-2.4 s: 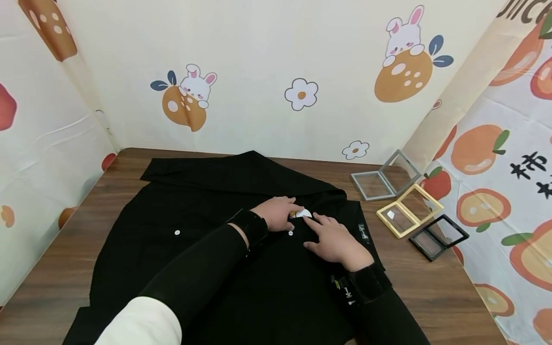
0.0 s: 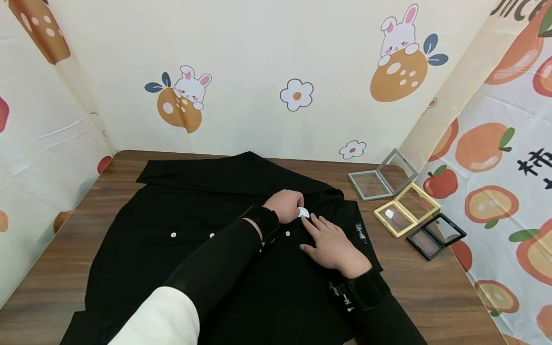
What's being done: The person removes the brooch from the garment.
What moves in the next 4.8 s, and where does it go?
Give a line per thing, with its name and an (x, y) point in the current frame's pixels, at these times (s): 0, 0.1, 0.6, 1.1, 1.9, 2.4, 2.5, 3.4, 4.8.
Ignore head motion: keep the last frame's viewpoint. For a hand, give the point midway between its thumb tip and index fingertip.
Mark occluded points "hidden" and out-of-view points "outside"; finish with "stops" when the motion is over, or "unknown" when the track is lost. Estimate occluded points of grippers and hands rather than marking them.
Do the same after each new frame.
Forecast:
red round brooch: (303, 213) (302, 213) (296, 214) (292, 214) (278, 206) (267, 205) (266, 208) (274, 216) (273, 222)
left hand: (299, 211) (299, 210) (294, 210) (290, 209) (274, 205) (262, 209) (260, 212) (266, 223) (268, 224)

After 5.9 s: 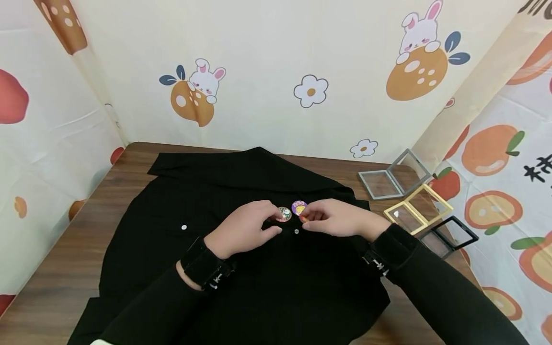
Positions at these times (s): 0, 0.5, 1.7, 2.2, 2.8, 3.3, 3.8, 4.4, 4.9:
red round brooch: (304, 218) (358, 183) (371, 182) (374, 183) stops
purple round brooch: (299, 207) (299, 207) (299, 207) (299, 207) (299, 207) (307, 206) (306, 203) (304, 199) (299, 194)
left hand: (281, 227) (264, 221) unknown
right hand: (303, 223) (358, 187) (377, 187) (353, 182) (314, 202) (310, 216) (308, 217) (308, 215) (301, 213)

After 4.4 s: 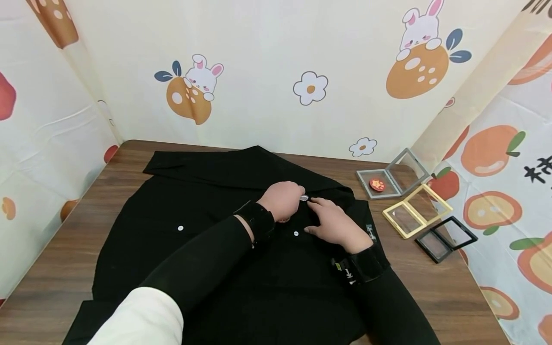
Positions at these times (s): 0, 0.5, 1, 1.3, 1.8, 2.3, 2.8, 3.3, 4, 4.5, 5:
left hand: (300, 200) (296, 188) (297, 193) (294, 203) unknown
right hand: (307, 215) (300, 213) (300, 214) (299, 215) (299, 213) (296, 210) stops

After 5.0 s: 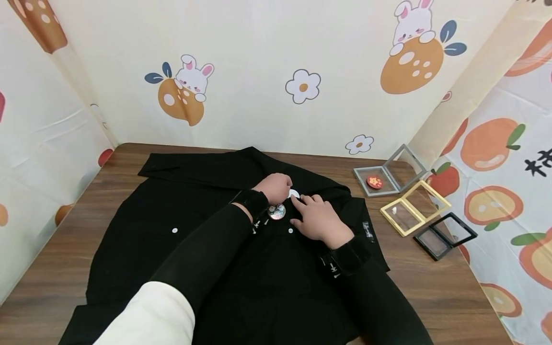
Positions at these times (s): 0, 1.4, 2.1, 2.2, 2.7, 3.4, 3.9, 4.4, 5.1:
purple round brooch: (292, 194) (292, 193) (282, 191) (280, 190) (277, 189) (273, 183) (266, 182) (267, 194) (267, 200)
left hand: (290, 187) (289, 191) (279, 185) (277, 185) (274, 184) (266, 180) (256, 180) (256, 195) (256, 203)
right hand: (291, 210) (292, 209) (295, 208) (295, 208) (294, 209) (284, 202) (277, 190) (273, 196) (276, 202)

